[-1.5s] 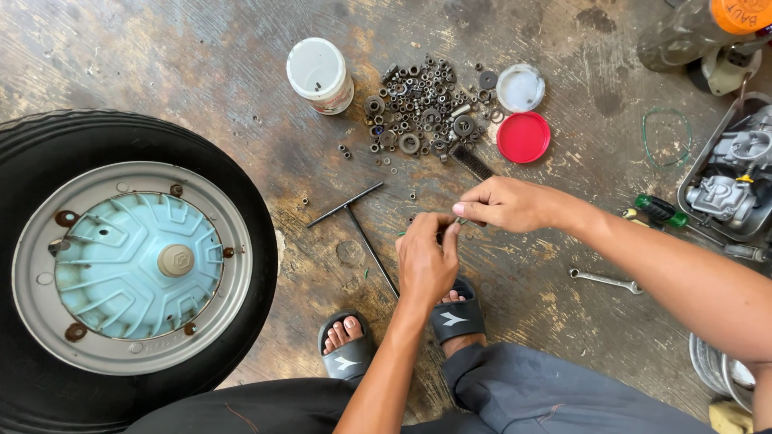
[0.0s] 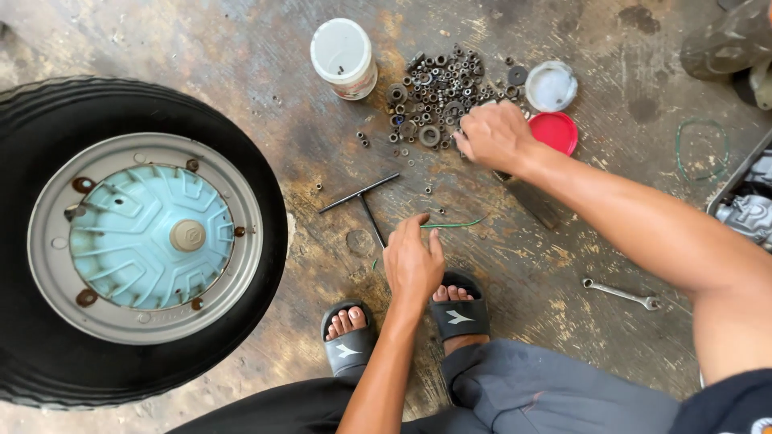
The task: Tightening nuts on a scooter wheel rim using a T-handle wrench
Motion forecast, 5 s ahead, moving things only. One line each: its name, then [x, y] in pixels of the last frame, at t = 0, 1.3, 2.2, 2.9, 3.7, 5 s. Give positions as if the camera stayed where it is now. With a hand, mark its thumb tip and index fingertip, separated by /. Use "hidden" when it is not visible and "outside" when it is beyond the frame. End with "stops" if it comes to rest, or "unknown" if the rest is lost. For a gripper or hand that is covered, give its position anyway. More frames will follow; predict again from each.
scooter wheel with black tire and blue hub: [142, 239] [147, 256] [143, 245] stops
left hand: [434, 235]/[426, 217] [144, 290]/[163, 271] [143, 283]/[159, 268] [143, 283]/[161, 269] [154, 277]/[161, 266] [149, 275]/[161, 263]
right hand: [455, 136]/[475, 133] [260, 246]/[258, 230] [250, 246]/[254, 237] stops

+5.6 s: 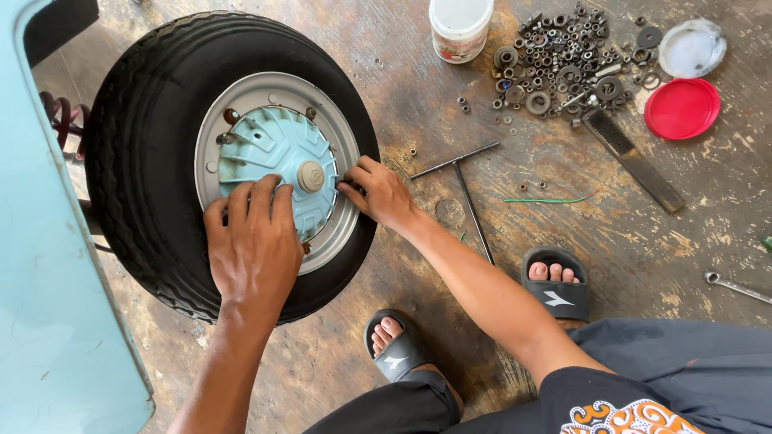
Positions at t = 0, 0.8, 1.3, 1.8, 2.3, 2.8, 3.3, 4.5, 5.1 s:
right hand: [341, 186]/[349, 182] [345, 192]/[344, 182] [341, 196]/[344, 183] [341, 191]/[345, 182] [343, 191]/[345, 183] [342, 192]/[345, 182] [342, 193]/[345, 183] [360, 179]/[358, 168] [345, 198]/[344, 186]

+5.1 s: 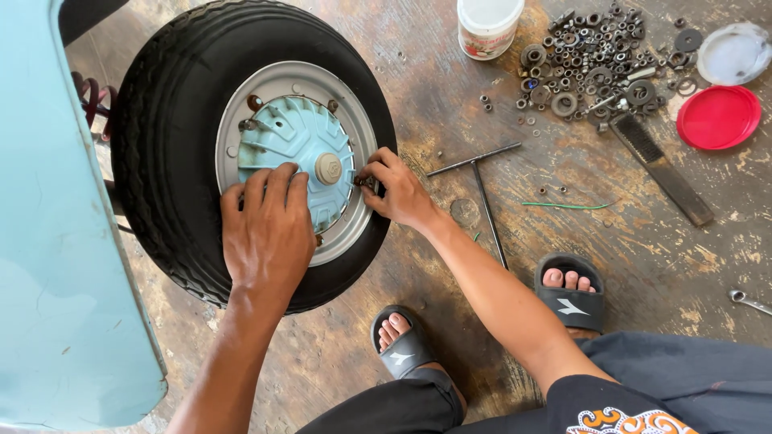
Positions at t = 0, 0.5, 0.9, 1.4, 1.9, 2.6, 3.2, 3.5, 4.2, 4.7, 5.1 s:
black T-handle socket wrench: [487, 207] [487, 207] [487, 207] [487, 207] [487, 207] [487, 207] [487, 207] [497, 210] [480, 145] [459, 153] [458, 148]
left hand: [294, 189]/[303, 175] [294, 191]/[303, 175] [297, 189]/[304, 177] [295, 189]/[303, 177] [297, 189]/[302, 176] [295, 189]/[303, 174] [305, 187]/[310, 174] [306, 185]/[310, 173] [298, 189]/[305, 176] [309, 202]/[317, 185] [291, 198]/[280, 179]
right hand: [363, 191]/[362, 179] [360, 187]/[364, 177] [361, 189]/[362, 176] [361, 192]/[361, 174] [361, 186]/[366, 177] [361, 184]/[367, 177] [452, 172]/[461, 166] [479, 184]/[488, 181] [533, 108]/[526, 96] [531, 125]/[526, 117] [530, 124]/[527, 116]

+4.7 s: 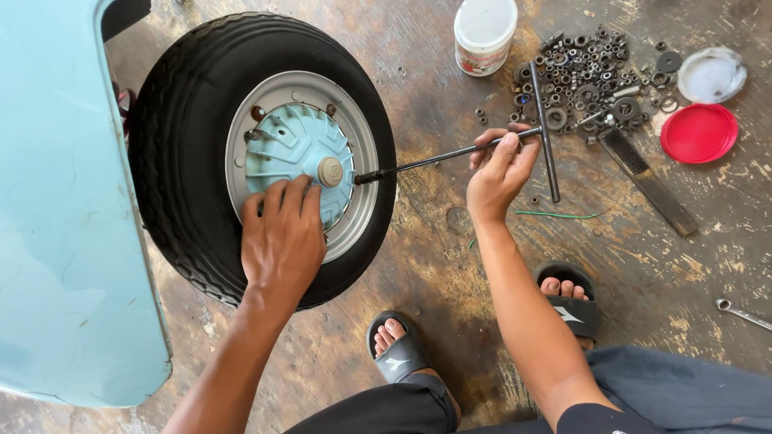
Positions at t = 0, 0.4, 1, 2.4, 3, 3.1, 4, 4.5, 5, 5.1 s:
black T-handle socket wrench: [449, 156] [449, 152] [453, 153] [437, 122] [431, 121] [434, 120] [436, 117] [439, 115] [427, 125] [424, 135]
scooter wheel with black tire and blue hub: [289, 165] [291, 169] [299, 169] [287, 171] [289, 171] [289, 172] [290, 171] [290, 171] [284, 177] [283, 183]
small metal wheel nut: [356, 180] hidden hidden [349, 132] hidden hidden hidden hidden hidden hidden
left hand: [308, 203]/[316, 187] [290, 199]/[281, 180] [317, 195]/[302, 165] [269, 181]/[239, 147] [268, 181]/[244, 144] [268, 179]/[245, 143] [262, 176]/[243, 143] [260, 173]/[243, 142] [262, 179]/[243, 147] [261, 187]/[242, 152]
right hand: [517, 135]/[512, 127] [516, 134]/[513, 127] [512, 134]/[509, 128] [495, 99]/[497, 99] [477, 96]/[488, 98] [478, 100]/[493, 79] [467, 105]/[479, 101] [485, 101]/[535, 92] [527, 102]/[549, 116] [519, 111]/[505, 84]

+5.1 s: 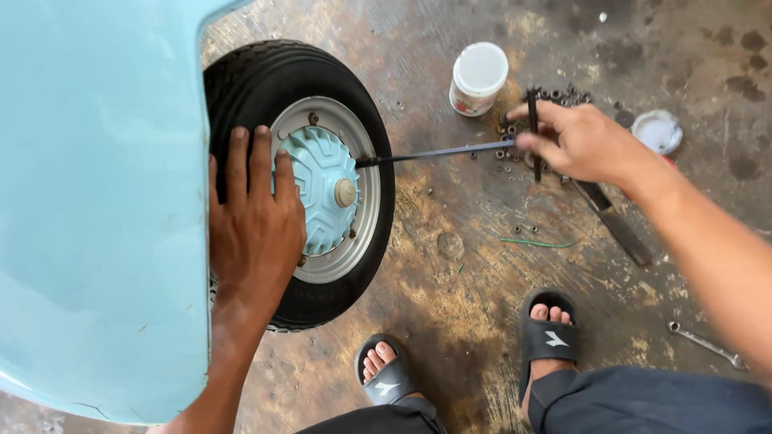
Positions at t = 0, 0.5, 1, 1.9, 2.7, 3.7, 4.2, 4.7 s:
black T-handle socket wrench: [449, 152] [446, 170] [457, 179] [457, 184] [452, 175] [458, 176] [528, 207] [511, 162]
left hand: [289, 189]/[277, 154] [274, 174]/[247, 130] [258, 200]/[197, 153] [351, 214]/[348, 173] [355, 204]/[344, 162] [356, 189]/[350, 159] [353, 208]/[341, 164] [357, 209]/[334, 156]
right hand: [523, 140]/[511, 116] [518, 170]/[541, 125] [501, 187]/[507, 148] [504, 181]/[499, 176] [511, 176]/[508, 176] [525, 163]/[516, 177] [595, 150]/[579, 151] [538, 199]/[525, 183]

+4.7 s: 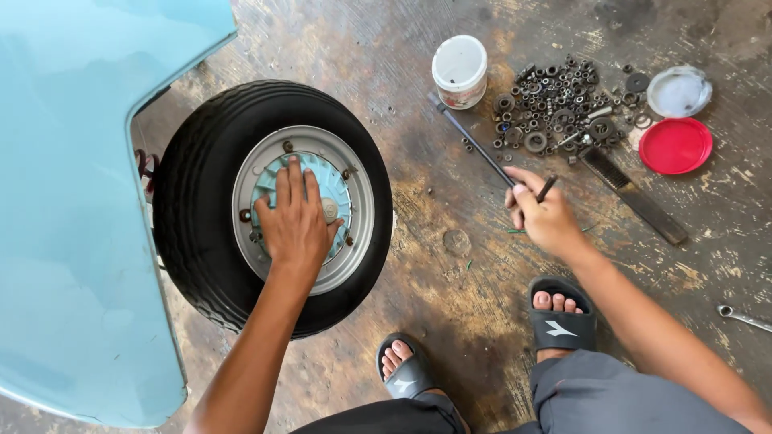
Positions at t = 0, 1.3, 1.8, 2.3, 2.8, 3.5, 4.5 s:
black T-handle socket wrench: [485, 153] [443, 175] [431, 168] [431, 169] [436, 170] [420, 186] [419, 221]
left hand: [337, 219]/[307, 172] [333, 212]/[292, 160] [331, 212]/[291, 161] [352, 196]/[305, 148] [275, 143]/[269, 91] [291, 161]/[279, 129] [343, 300]/[309, 305]
right hand: [517, 189]/[504, 172] [501, 177]/[488, 175] [488, 158]/[476, 160] [487, 135]/[487, 136] [494, 135]/[497, 149] [482, 130]/[477, 114] [490, 144]/[498, 153]

